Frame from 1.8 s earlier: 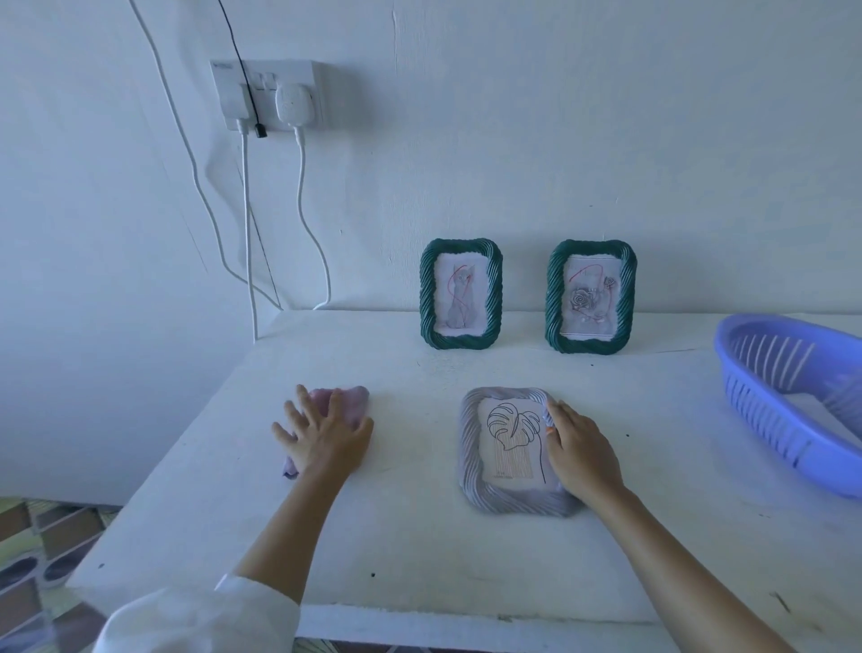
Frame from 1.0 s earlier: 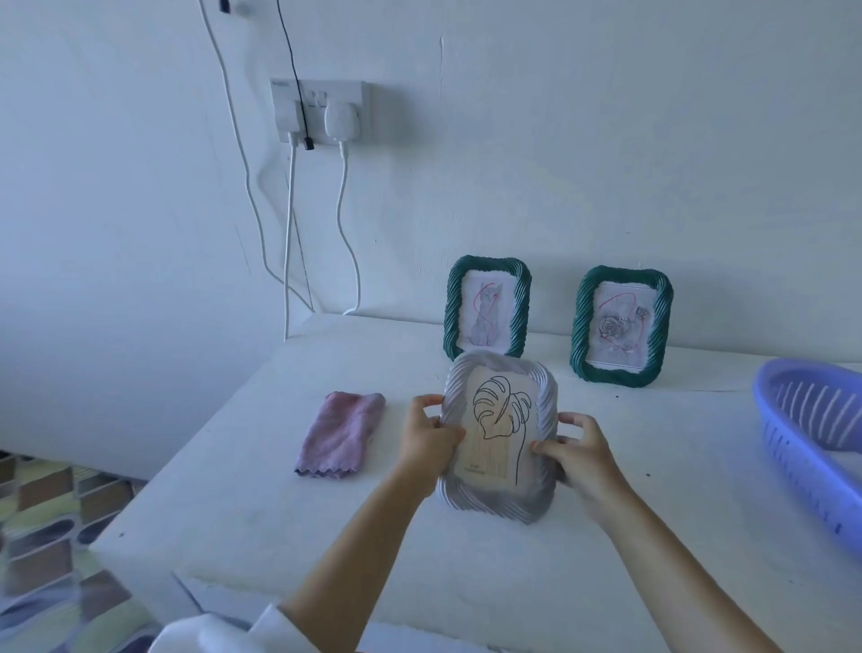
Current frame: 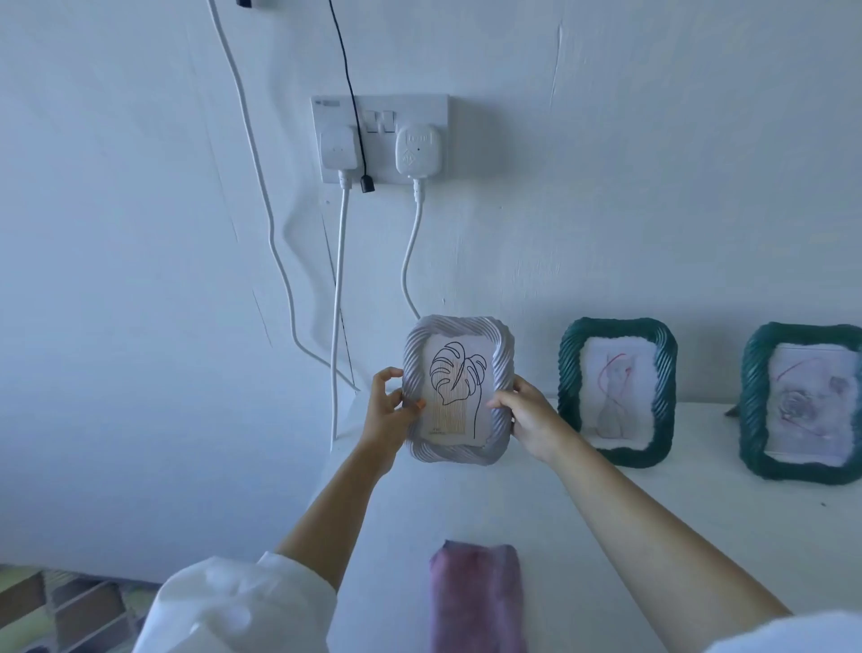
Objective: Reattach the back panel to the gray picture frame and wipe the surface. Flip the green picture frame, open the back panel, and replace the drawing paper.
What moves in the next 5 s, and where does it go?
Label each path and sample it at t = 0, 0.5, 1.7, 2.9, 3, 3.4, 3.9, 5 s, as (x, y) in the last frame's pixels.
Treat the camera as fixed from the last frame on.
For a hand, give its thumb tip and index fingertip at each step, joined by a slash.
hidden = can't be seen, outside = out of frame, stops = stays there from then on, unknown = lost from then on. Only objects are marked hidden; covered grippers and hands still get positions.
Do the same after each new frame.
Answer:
green picture frame: (617, 392) (617, 392) (619, 391) outside outside outside outside outside
left hand: (421, 402)/(408, 379) (409, 411)/(399, 382) (580, 424)/(582, 386) (787, 522)/(769, 495) (800, 544)/(776, 516) (727, 642)/(700, 588) (703, 567)/(685, 541) (696, 543)/(703, 555)
right hand: (490, 407)/(494, 396) (489, 419)/(496, 398) (660, 409)/(670, 385) outside/(828, 567) (834, 651)/(797, 603) outside outside/(840, 572) (792, 551)/(802, 559)

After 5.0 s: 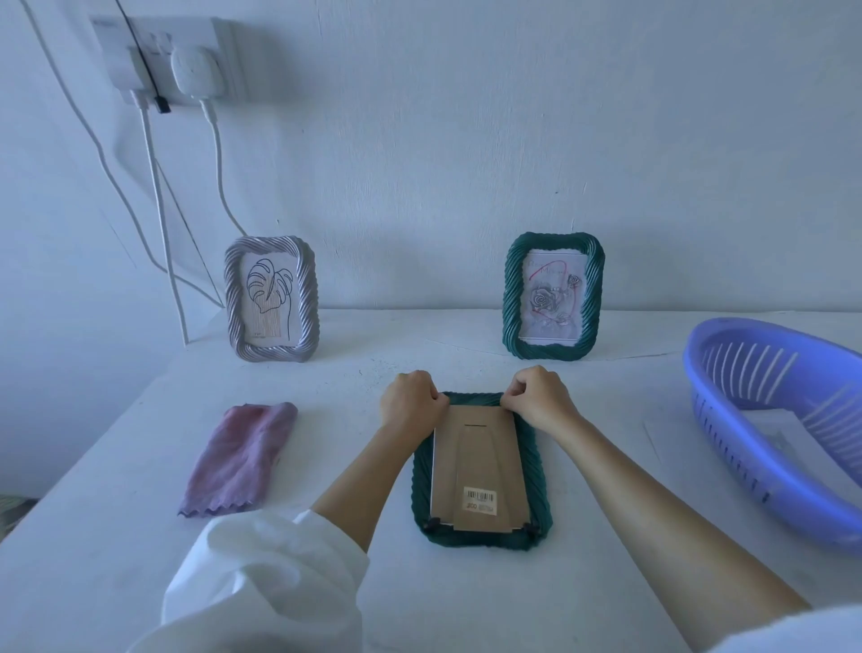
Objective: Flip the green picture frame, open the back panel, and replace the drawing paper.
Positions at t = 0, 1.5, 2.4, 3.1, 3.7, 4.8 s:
brown cardboard back panel: (478, 467) (475, 475) (476, 463) (477, 460) (479, 456) (356, 465)
left hand: (432, 396)/(431, 402) (429, 540)/(440, 526) (418, 443)/(437, 444) (425, 448)/(436, 457) (441, 441)/(440, 427) (316, 454)/(329, 443)
right hand: (504, 400)/(506, 403) (516, 549)/(529, 545) (521, 442)/(520, 455) (521, 446)/(526, 455) (522, 445)/(524, 448) (499, 468)/(503, 434)

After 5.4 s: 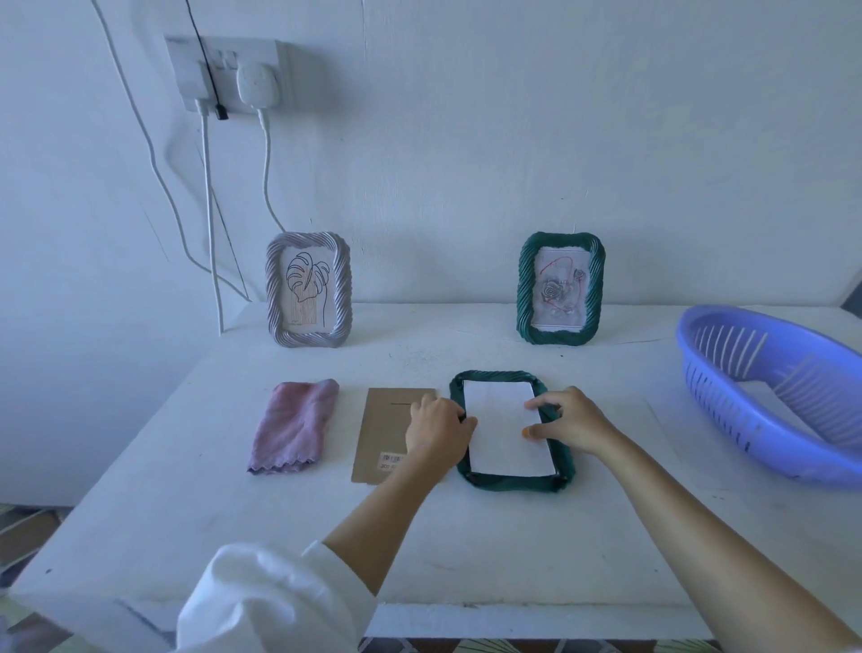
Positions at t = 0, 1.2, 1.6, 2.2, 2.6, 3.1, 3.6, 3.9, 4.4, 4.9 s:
old drawing paper: (506, 428) (693, 430) (702, 446) (700, 455) stops
paper with gray cat drawing: (777, 408) (777, 408) (777, 408) (777, 408) (767, 418) (815, 401) (608, 365) (519, 421) stops
purple plastic basket: (780, 394) (805, 395) (794, 393) (768, 399) (761, 400) (759, 399) (768, 396) stops
left hand: (470, 414)/(463, 430) (647, 419)/(655, 409) (676, 435)/(667, 419) (742, 366)/(716, 353) (750, 388)/(724, 368) (752, 349)/(731, 342) (545, 348)/(558, 358) (484, 403)/(479, 413) (475, 410)/(467, 416) (474, 408)/(469, 415)
right hand: (522, 434)/(524, 405) (751, 408)/(797, 396) (762, 407)/(816, 393) (743, 379)/(758, 406) (791, 449)/(810, 425) (828, 397)/(842, 391) (579, 359)/(579, 346) (536, 415)/(542, 402) (531, 415)/(534, 410) (531, 410)/(533, 405)

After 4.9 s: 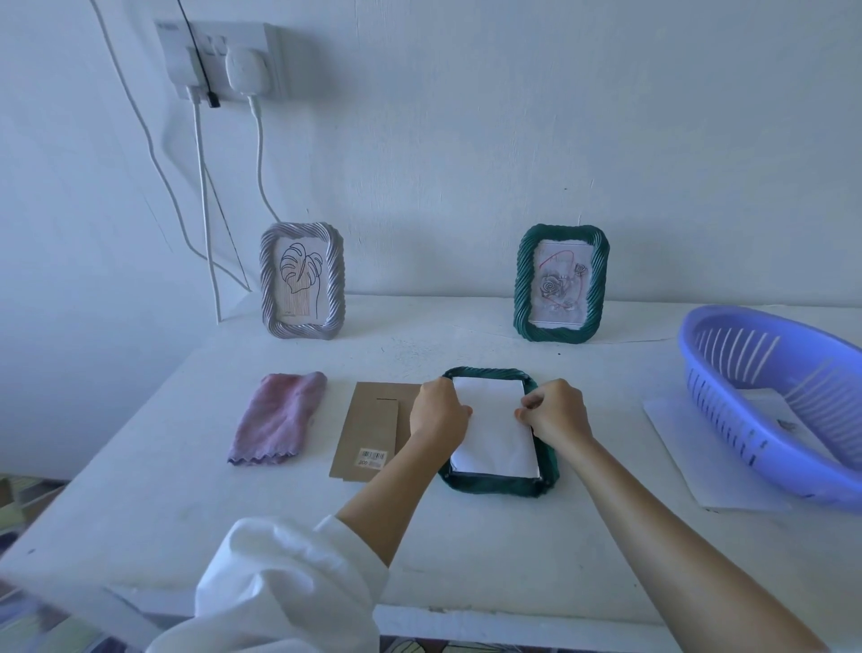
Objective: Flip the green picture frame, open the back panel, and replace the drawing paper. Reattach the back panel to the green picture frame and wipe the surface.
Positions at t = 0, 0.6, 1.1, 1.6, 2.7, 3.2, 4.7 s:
brown cardboard back panel: (374, 429) (374, 429) (374, 429) (374, 429) (416, 390) (494, 420) (498, 426)
paper with gray cat drawing: (492, 427) (493, 433) (491, 434) (489, 432) (489, 457) (489, 457) hidden
left hand: (461, 406)/(455, 413) (468, 413)/(460, 410) (469, 412)/(455, 404) (423, 383)/(422, 368) (413, 384)/(403, 349) (499, 405)/(473, 401) (503, 415)/(475, 412)
right hand: (521, 410)/(524, 404) (525, 406)/(526, 398) (522, 418)/(517, 401) (523, 421)/(518, 404) (524, 383)/(519, 376) (528, 415)/(526, 406) (541, 409)/(537, 401)

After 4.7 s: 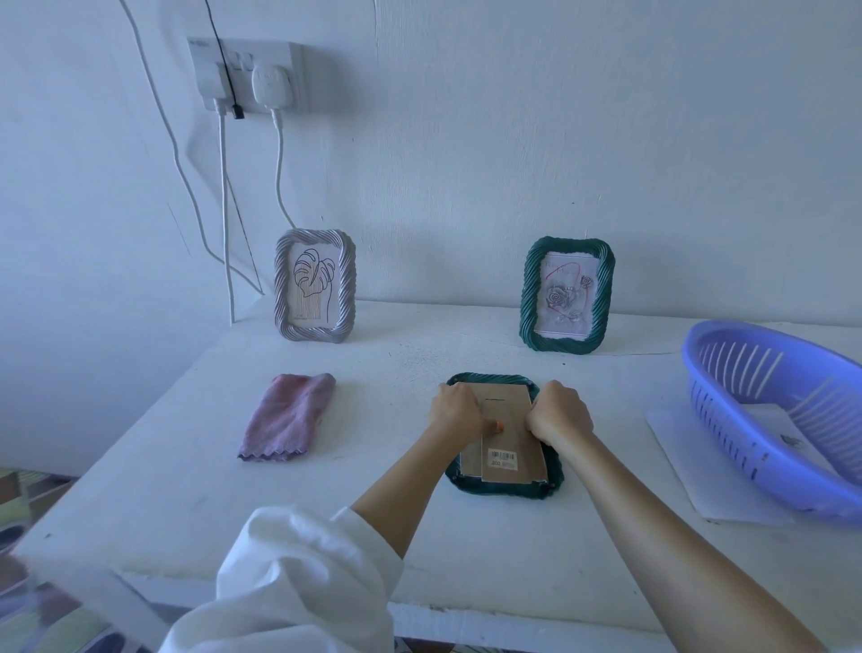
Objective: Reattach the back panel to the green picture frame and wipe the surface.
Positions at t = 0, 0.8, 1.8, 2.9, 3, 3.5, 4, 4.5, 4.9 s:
left hand: (507, 421)/(479, 418) (462, 433)/(459, 439) (466, 454)/(459, 436) (467, 473)/(468, 465) (470, 469)/(469, 464) (466, 462)/(462, 455) (466, 403)/(461, 405) (468, 395)/(458, 372) (469, 396)/(459, 375)
right hand: (545, 417)/(541, 409) (532, 435)/(533, 433) (531, 459)/(526, 436) (543, 474)/(548, 474) (544, 471)/(550, 476) (547, 470)/(553, 476) (543, 407)/(539, 396) (514, 388)/(517, 376) (514, 388)/(517, 379)

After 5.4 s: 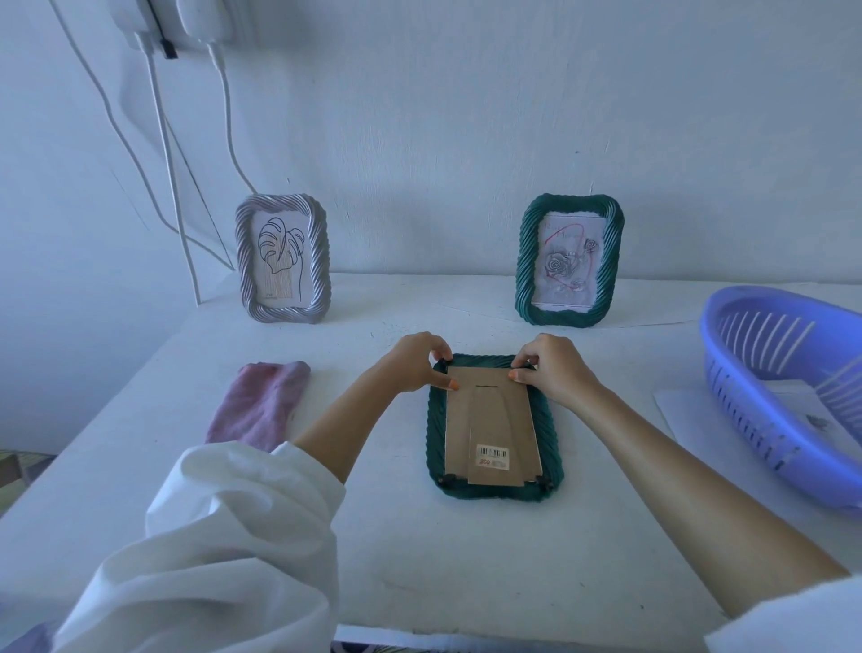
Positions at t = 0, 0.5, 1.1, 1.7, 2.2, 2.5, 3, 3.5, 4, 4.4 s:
green picture frame: (493, 427) (493, 426) (492, 427) (496, 424) (505, 420) (549, 404) (462, 420) (459, 430) stops
brown cardboard back panel: (490, 425) (491, 425) (491, 425) (493, 423) (503, 418) (545, 402) hidden hidden hidden hidden
left hand: (457, 382)/(450, 356) (456, 381)/(452, 355) (458, 382)/(452, 364) (437, 401)/(434, 390) (437, 407)/(435, 399) (479, 348)/(487, 345) (420, 388)/(419, 367) (404, 405)/(414, 410) (402, 409)/(421, 413) (403, 406)/(414, 410)
right hand: (509, 369)/(511, 363) (509, 371)/(511, 364) (509, 371)/(513, 365) (540, 398)/(546, 377) (564, 415)/(550, 388) (569, 341)/(567, 341) (513, 410)/(512, 392) (512, 429)/(514, 406) (511, 427)/(511, 404) (514, 419)/(511, 404)

